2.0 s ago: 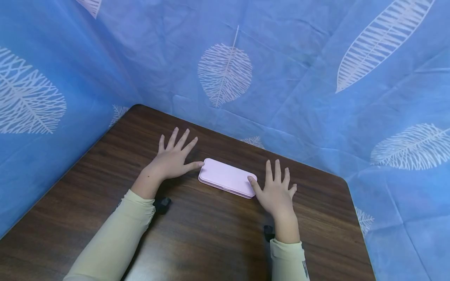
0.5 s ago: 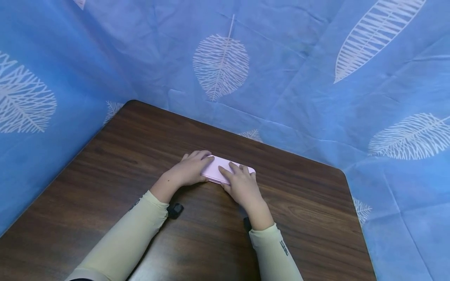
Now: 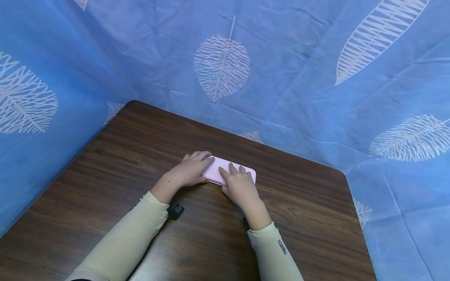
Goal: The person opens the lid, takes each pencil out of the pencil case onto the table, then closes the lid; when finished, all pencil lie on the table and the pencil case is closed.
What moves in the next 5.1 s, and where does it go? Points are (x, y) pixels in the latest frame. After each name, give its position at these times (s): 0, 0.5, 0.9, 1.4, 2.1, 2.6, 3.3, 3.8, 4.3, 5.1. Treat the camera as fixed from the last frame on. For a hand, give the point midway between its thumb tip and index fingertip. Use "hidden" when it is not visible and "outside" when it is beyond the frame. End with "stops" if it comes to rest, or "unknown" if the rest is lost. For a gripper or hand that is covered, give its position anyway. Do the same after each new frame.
right hand: (226, 176) (226, 175) (225, 175) (224, 176) (223, 174) (224, 169) (228, 153) (227, 138) (227, 135) (225, 140)

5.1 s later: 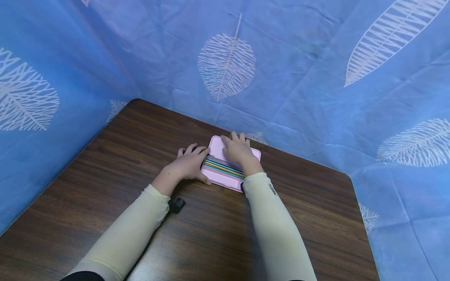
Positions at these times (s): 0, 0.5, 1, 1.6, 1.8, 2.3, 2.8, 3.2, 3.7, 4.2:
right hand: (228, 141) (227, 144) (229, 144) (236, 167) (237, 168) (236, 169) stops

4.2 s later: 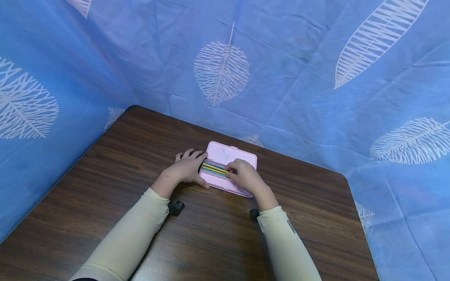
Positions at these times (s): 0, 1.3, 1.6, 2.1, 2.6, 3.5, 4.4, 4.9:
yellow pencil: (226, 171) (249, 169) (265, 180) (276, 192) (281, 198) (279, 198) stops
right hand: (230, 173) (254, 171) (266, 175) (280, 189) (285, 197) (284, 197) (284, 197) (278, 185)

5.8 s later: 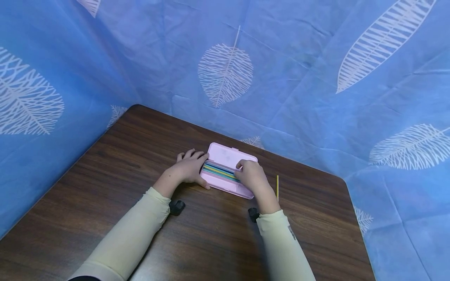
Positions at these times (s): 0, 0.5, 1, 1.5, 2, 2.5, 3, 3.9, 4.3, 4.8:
yellow pencil: (226, 174) (226, 174) (222, 172) (221, 172) (222, 172) (223, 171) (223, 171) (235, 171) (251, 172) (273, 180)
right hand: (241, 171) (231, 175) (231, 175) (231, 175) (230, 174) (228, 173) (229, 173) (240, 172) (254, 172) (276, 178)

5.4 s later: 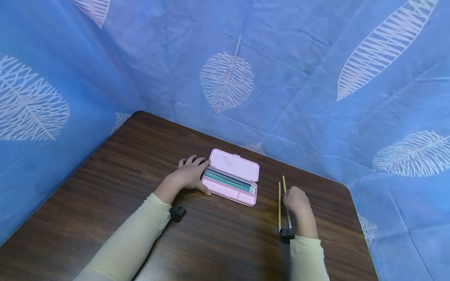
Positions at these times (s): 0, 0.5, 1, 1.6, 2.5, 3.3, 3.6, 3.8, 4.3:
right hand: (293, 199) (292, 204) (289, 204) (289, 203) (278, 195) (249, 185) (242, 183) (238, 182) (233, 181)

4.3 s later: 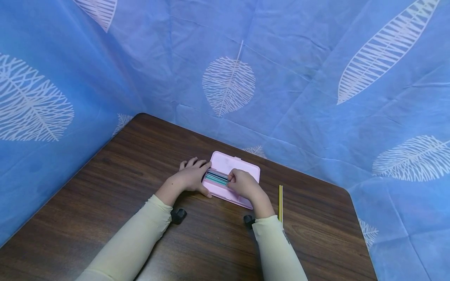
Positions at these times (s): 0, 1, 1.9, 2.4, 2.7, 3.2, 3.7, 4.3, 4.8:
teal pencil: hidden (224, 180) (227, 181) (235, 180) (240, 181) (254, 183) (273, 190) (289, 205) (288, 211)
right hand: (234, 184) (230, 183) (233, 183) (239, 181) (244, 181) (258, 182) (274, 186) (293, 199) (293, 206)

